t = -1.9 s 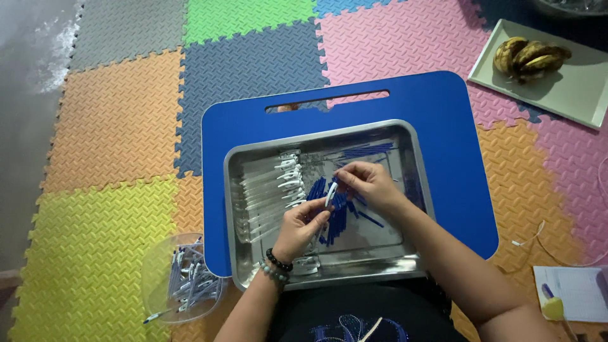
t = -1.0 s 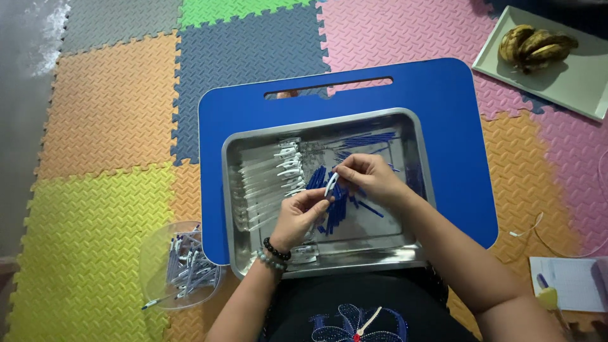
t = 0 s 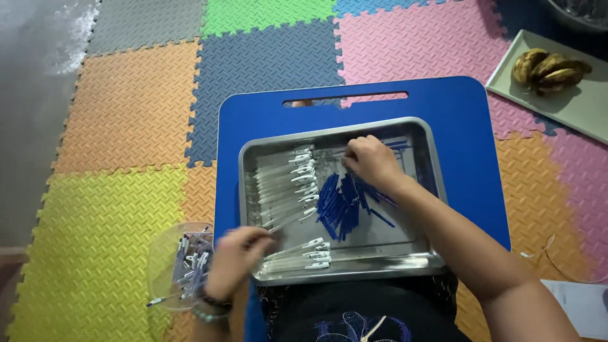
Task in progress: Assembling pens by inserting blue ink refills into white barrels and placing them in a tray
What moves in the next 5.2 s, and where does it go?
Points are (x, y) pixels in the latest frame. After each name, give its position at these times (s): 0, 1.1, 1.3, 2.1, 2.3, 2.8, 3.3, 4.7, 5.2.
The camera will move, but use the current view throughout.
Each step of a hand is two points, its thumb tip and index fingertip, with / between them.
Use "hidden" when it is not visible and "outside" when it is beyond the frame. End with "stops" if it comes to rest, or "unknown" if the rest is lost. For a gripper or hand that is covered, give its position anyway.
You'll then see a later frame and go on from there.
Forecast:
clear pen barrel with white clip: hidden (294, 234) (310, 215) (337, 225) (332, 223) (327, 220) (339, 231) stops
left hand: (269, 244)/(270, 235) (290, 243)/(289, 237) (308, 227)/(313, 216) (335, 235)/(339, 221) (332, 232)/(335, 219) (326, 230)/(328, 216) (338, 240)/(342, 225) stops
right hand: (344, 160)/(350, 159) (376, 185)/(372, 179) (372, 188)/(372, 183) (364, 204)/(357, 201) (396, 162)/(390, 164) (381, 189)/(374, 186) (380, 192)/(370, 188) (362, 198)/(364, 182) (363, 192)/(362, 185)

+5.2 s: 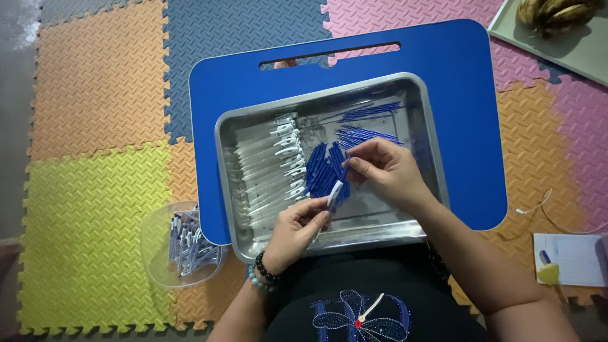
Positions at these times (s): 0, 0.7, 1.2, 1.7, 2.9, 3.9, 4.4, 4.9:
clear pen barrel with white clip: hidden hidden hidden hidden hidden hidden (296, 231) (315, 209)
left hand: (329, 214)/(332, 197) (326, 214)/(328, 200) (326, 215)/(327, 201) (327, 217)/(327, 203) (327, 219)/(327, 204) (286, 217)/(289, 207) (294, 236)/(297, 232) (309, 215)/(315, 207)
right hand: (349, 161)/(348, 154) (345, 171)/(341, 166) (341, 176)/(342, 180) (340, 177)/(345, 184) (336, 174)/(345, 188) (329, 131)/(331, 126) (349, 171)/(348, 164) (339, 187)/(334, 186)

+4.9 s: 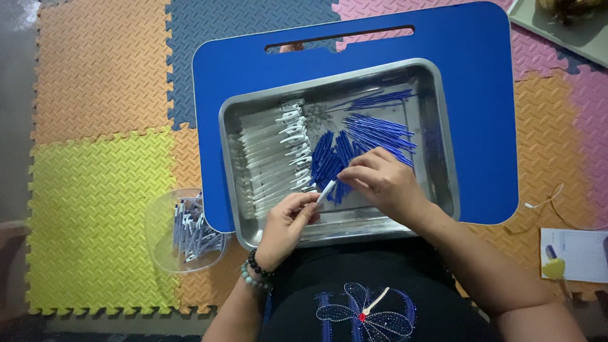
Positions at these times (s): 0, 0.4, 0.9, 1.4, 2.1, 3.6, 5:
thin blue ink refill: hidden hidden hidden (375, 150) (345, 172) hidden hidden
left hand: (315, 205)/(321, 197) (318, 205)/(324, 199) (317, 202)/(321, 186) (314, 198)/(316, 183) (323, 203)/(327, 189) stops
right hand: (347, 177)/(342, 175) (344, 182)/(340, 183) (394, 145)/(395, 140) (384, 146)/(381, 144) (363, 159)/(352, 162) (344, 171)/(344, 155) (341, 174)/(337, 172)

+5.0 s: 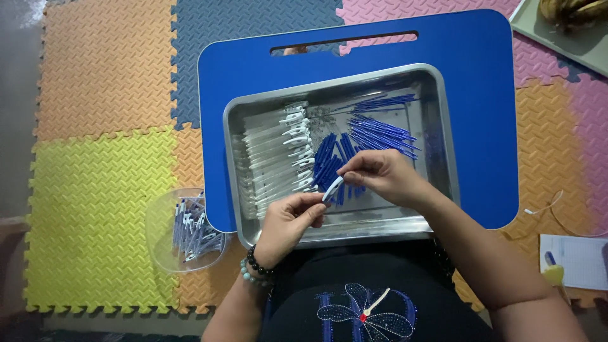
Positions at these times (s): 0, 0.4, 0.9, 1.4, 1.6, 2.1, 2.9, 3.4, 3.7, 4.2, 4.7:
clear pen barrel with white clip: (327, 196) (326, 195) (326, 196) (312, 187) (205, 180) hidden hidden hidden hidden hidden hidden
clear pen barrel with white clip: hidden hidden hidden hidden hidden hidden (292, 201) (317, 197) (321, 200) (314, 194) (311, 190)
left hand: (325, 206)/(325, 193) (326, 207)/(325, 194) (325, 209)/(324, 196) (308, 204)/(310, 191) (205, 193)/(205, 183) (260, 209)/(266, 201) (291, 210)/(295, 203) (314, 207)/(316, 199) (320, 208)/(323, 200) (315, 201)/(318, 190) (310, 198)/(312, 189)
right hand: (344, 176)/(339, 174) (343, 175)/(345, 180) (340, 171)/(345, 180) (343, 160)/(342, 173) (353, 130)/(351, 128) (341, 132)/(344, 125) (370, 157)/(365, 142) (335, 181)/(334, 171) (333, 187)/(333, 178) (390, 150)/(390, 142) (372, 157)/(367, 154)

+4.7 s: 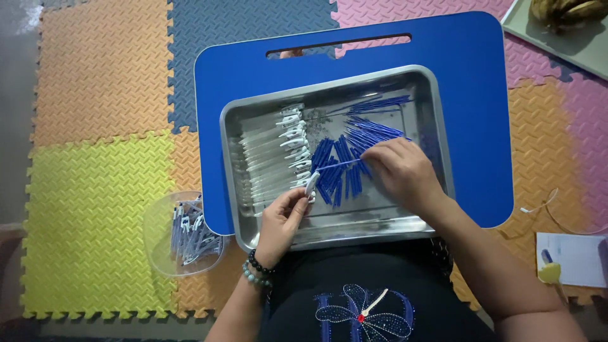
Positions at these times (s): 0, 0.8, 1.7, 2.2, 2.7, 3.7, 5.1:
clear pen barrel with white clip: (309, 191) (323, 196) (321, 196) (324, 200) (325, 199) (325, 198) hidden
blue pen plunger tube: hidden hidden (356, 160) (342, 169) (340, 174) hidden hidden
left hand: (308, 199)/(310, 190) (320, 206)/(325, 197) (320, 205)/(323, 196) (323, 207)/(325, 197) (324, 208)/(325, 199) (322, 209)/(325, 200) (295, 206)/(297, 194)
right hand: (369, 158)/(364, 155) (363, 152)/(352, 158) (359, 176)/(347, 147) (344, 168)/(341, 147) (345, 166)/(342, 156) (338, 176)/(335, 175) (331, 139)/(335, 135)

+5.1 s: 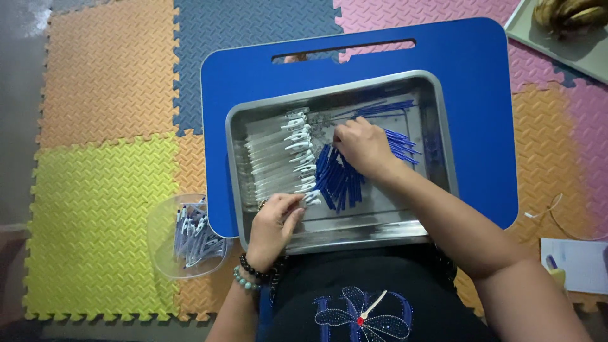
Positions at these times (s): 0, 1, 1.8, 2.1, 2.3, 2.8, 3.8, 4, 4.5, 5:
clear pen barrel with white clip: hidden (292, 128) (336, 148) (343, 167) (345, 170) (344, 170) (339, 176) (335, 175) (342, 181) (345, 185)
left hand: (302, 209)/(303, 197) (295, 135)/(293, 123) (335, 163)/(339, 135) (344, 180)/(344, 152) (346, 183)/(346, 154) (344, 184)/(346, 156) (338, 179)/(335, 151) (334, 178)/(326, 146) (342, 185)/(340, 153) (346, 191)/(348, 158)
right hand: (337, 143)/(341, 139) (367, 125)/(363, 113) (352, 132)/(348, 118) (349, 152)/(346, 141) (348, 156)/(348, 143) (353, 158)/(351, 148) (385, 149)/(383, 141) (392, 165)/(393, 159) (394, 156)/(393, 153) (404, 149)/(396, 145)

